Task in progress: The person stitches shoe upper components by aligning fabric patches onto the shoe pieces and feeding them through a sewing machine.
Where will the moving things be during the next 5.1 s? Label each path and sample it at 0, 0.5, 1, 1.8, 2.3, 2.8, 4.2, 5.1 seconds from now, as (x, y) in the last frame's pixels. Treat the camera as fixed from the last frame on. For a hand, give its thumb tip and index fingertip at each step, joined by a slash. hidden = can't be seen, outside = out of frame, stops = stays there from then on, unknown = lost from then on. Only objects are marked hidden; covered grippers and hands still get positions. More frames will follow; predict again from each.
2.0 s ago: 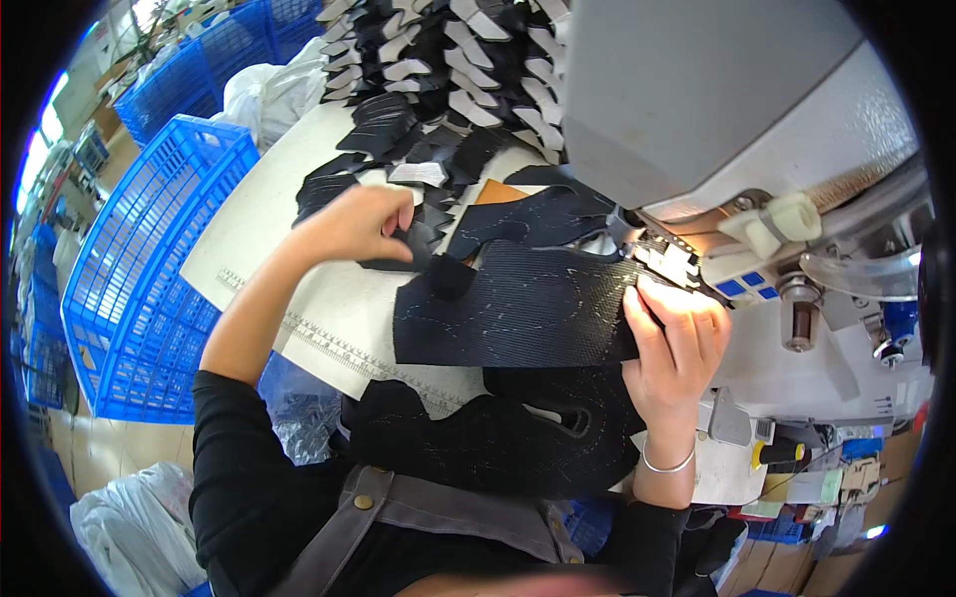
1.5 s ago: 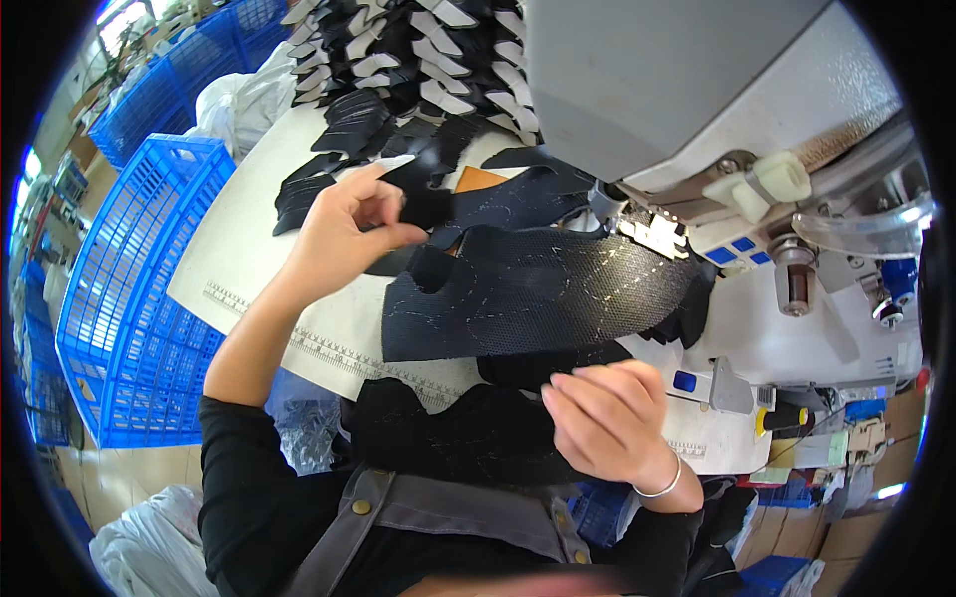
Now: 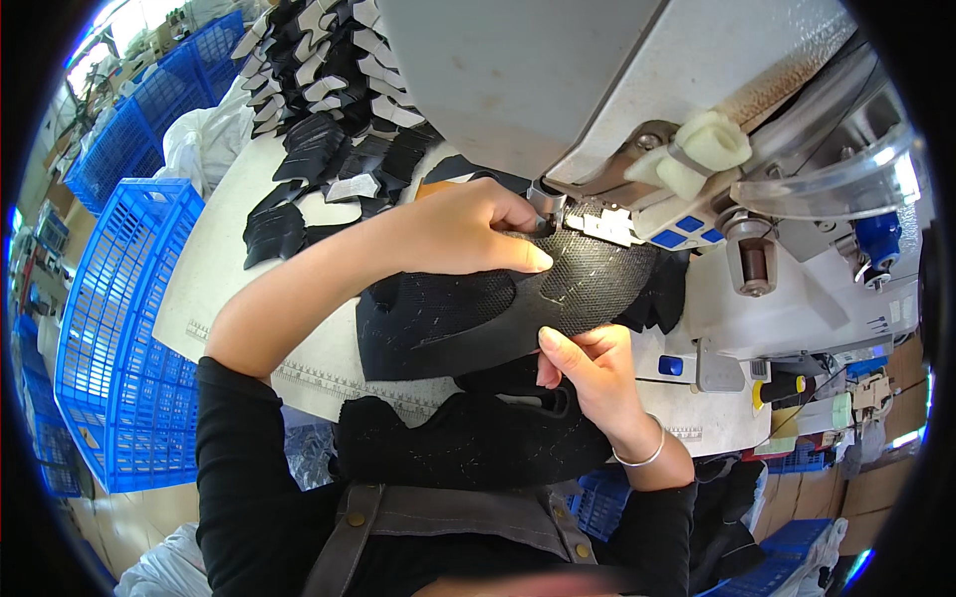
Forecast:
black mesh shoe upper: (515, 284) (494, 286) (486, 293) (523, 229) (556, 249) (579, 244) (635, 283) (635, 283)
black mesh shoe upper: (493, 430) (493, 430) (493, 430) (493, 430) (493, 430) (493, 430) (491, 399) (503, 397)
black forked overlay patch: (500, 328) (505, 321) (529, 316) (537, 263) (510, 232) hidden hidden hidden
black curved overlay patch: hidden (282, 233) (282, 233) (282, 233) (282, 233) (282, 233) (284, 238) (496, 330)
left hand: (540, 269)/(506, 254) (548, 245)/(540, 256) (553, 252)/(541, 238) (512, 303)/(548, 272) (504, 244)/(521, 244) (505, 254)/(519, 242) (268, 266)/(266, 240) (500, 325)/(477, 304)
right hand: (543, 333)/(529, 364) (554, 319)/(542, 349) (587, 283)/(584, 313) (555, 325)/(551, 320) (597, 302)/(588, 278) (598, 281)/(595, 264) (565, 397)/(582, 329) (577, 333)/(582, 322)

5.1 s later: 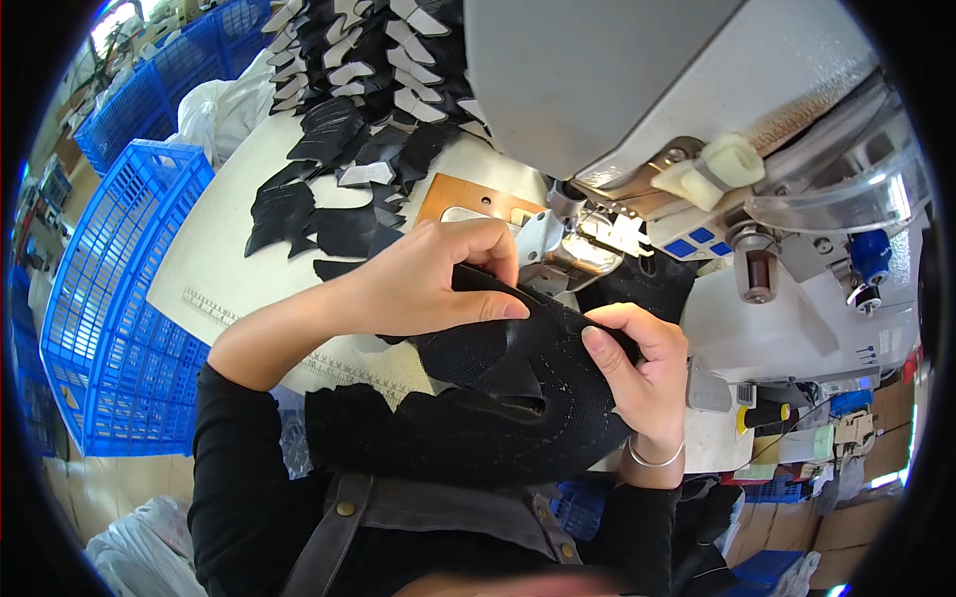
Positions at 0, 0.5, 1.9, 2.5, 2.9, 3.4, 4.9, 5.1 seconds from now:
black mesh shoe upper: (500, 391) (507, 377) (500, 320) (496, 348) (491, 333) (522, 347) (534, 302) (529, 301)
black curved overlay patch: (505, 321) (526, 312) (538, 240) (544, 249) (520, 249) (539, 258) (524, 197) hidden
left hand: (507, 318)/(486, 296) (523, 296)/(534, 270) (504, 244)/(533, 237) (504, 267)/(540, 194) (487, 311)/(521, 218) (481, 322)/(512, 230) (501, 265)/(539, 246) (507, 250)/(539, 235)
right hand: (580, 333)/(585, 324) (579, 319)/(584, 308) (585, 279)/(594, 252) (619, 292)/(613, 267) (617, 297)/(609, 274) (621, 284)/(616, 264) (556, 288)/(566, 263) (545, 288)/(558, 262)

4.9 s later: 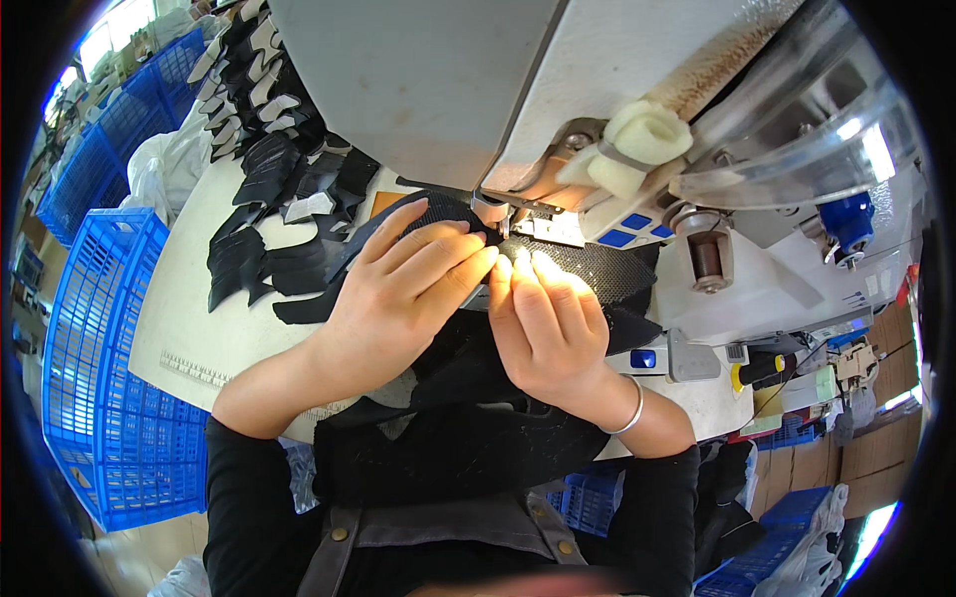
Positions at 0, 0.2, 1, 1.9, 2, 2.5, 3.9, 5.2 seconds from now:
black mesh shoe upper: (485, 313) (480, 313) (495, 281) (476, 298) (454, 301) (425, 289) (474, 280) (447, 310)
black forked overlay patch: (303, 267) (303, 267) (303, 267) hidden hidden hidden (476, 302) (483, 330)
left hand: (444, 283)/(478, 257) (447, 266)/(477, 245) (467, 268)/(500, 252) (406, 299)/(430, 258) (402, 290)/(429, 249) (325, 228)/(317, 218) (466, 329)/(486, 298) (503, 249)/(498, 256)
right hand: (506, 295)/(511, 268) (494, 297)/(501, 269) (556, 336)/(537, 309) (560, 292)/(549, 249) (568, 304)/(548, 267) (557, 301)/(532, 261) (480, 353)/(470, 331) (531, 307)/(520, 342)

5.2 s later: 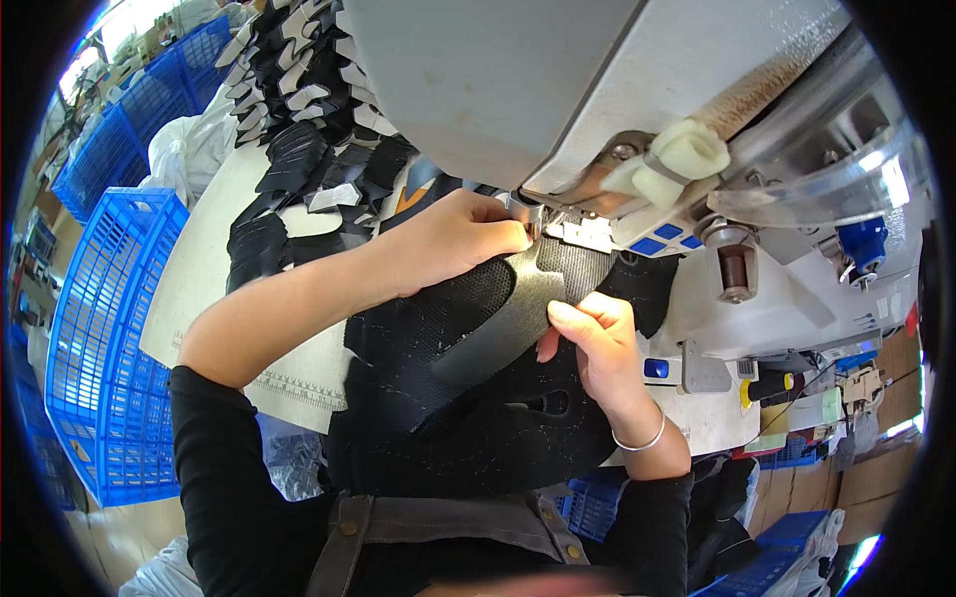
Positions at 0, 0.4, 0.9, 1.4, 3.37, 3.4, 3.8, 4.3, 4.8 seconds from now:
black mesh shoe upper: (471, 306) (476, 306) (495, 253) (537, 257) (620, 288) (624, 287) (672, 276) stops
black mesh shoe upper: (493, 433) (493, 433) (493, 433) (493, 433) (493, 433) (493, 433) (464, 410) (433, 413) (426, 397)
black forked overlay patch: (505, 328) (506, 324) (538, 278) (533, 254) hidden hidden hidden hidden hidden
left hand: (529, 250)/(523, 256) (538, 259)/(519, 232) (495, 299)/(511, 264) (493, 269)/(519, 262) (459, 205)/(469, 199) (456, 202)/(464, 194) (253, 277)/(246, 257) (253, 280)/(246, 265) (250, 260)/(247, 242)
right hand: (553, 308)/(540, 342) (565, 282)/(563, 317) (549, 281)/(541, 317) (585, 296)/(583, 269) (629, 301)/(628, 268) (632, 299)/(632, 270) (563, 404)/(576, 343) (592, 367)/(612, 349) (589, 326)/(594, 310)

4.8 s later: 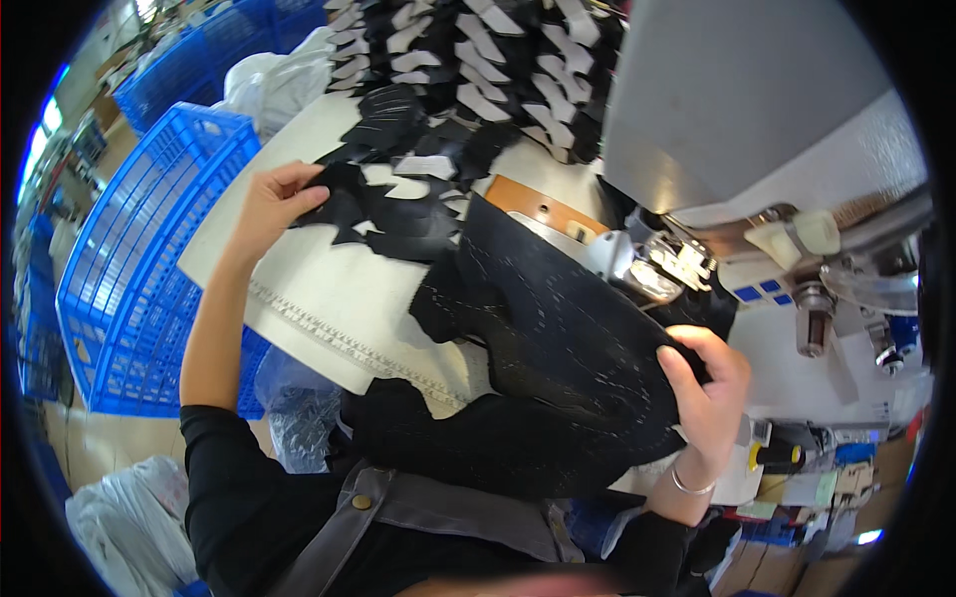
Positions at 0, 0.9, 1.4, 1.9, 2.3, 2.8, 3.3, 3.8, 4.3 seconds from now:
black mesh shoe upper: (553, 381) (576, 372) (594, 347) (593, 343) (584, 337) (611, 357) (559, 343) (558, 348) (584, 353)
black curved overlay patch: (335, 197) (610, 300) (633, 274) (622, 279) (624, 273) (607, 272) (589, 272) (603, 272) (611, 277)
left hand: (332, 204)/(332, 185) (596, 279)/(615, 263) (611, 233)/(611, 209) (576, 266)/(607, 249) (571, 284)/(601, 268) (577, 329)/(615, 304) (543, 321)/(599, 210) (550, 341)/(585, 245) (528, 334)/(576, 243)
right hand: (655, 352)/(663, 338) (642, 317)/(645, 315) (662, 290)/(655, 294) (661, 290)/(658, 284) (649, 300)/(656, 285) (631, 328)/(656, 287) (676, 329)/(678, 293) (668, 325)/(673, 293) (663, 316)/(659, 298)

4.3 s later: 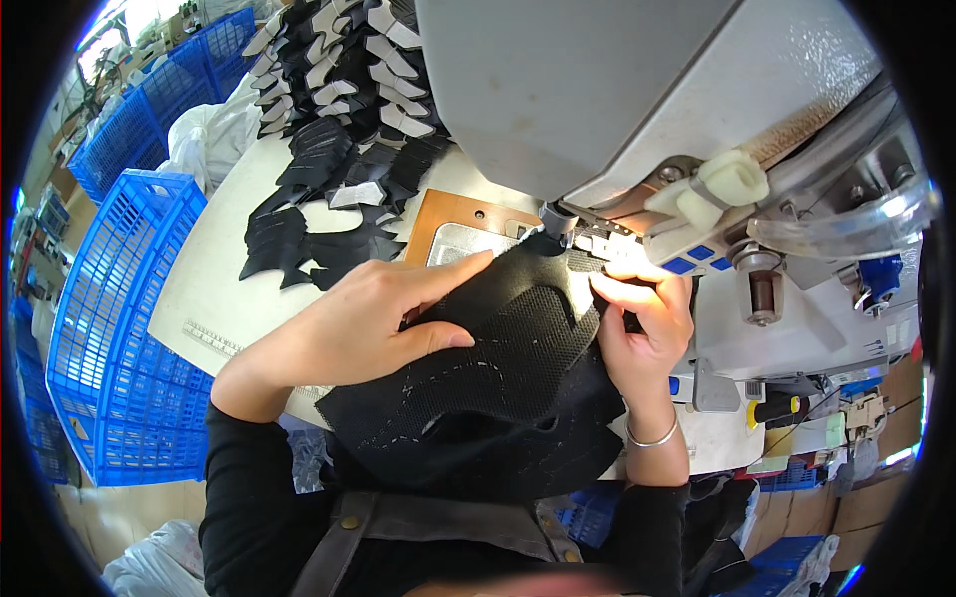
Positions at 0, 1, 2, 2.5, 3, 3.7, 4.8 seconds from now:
black mesh shoe upper: (500, 366) (526, 332) (533, 340) (539, 319) (549, 307) (555, 314) (483, 289)
black curved overlay patch: (515, 281) (521, 228) hidden hidden hidden hidden hidden
left hand: (462, 349)/(492, 247) (486, 317)/(501, 246) (500, 258)/(517, 252) (511, 274)/(551, 261) (513, 274)/(549, 265) (508, 242)/(534, 231) (349, 294)/(344, 270)
right hand: (609, 301)/(597, 284) (597, 299)/(587, 273) (533, 299)/(541, 274) (631, 371)/(601, 328) (567, 340)/(567, 329) (556, 320)/(557, 295) (600, 324)/(580, 281)

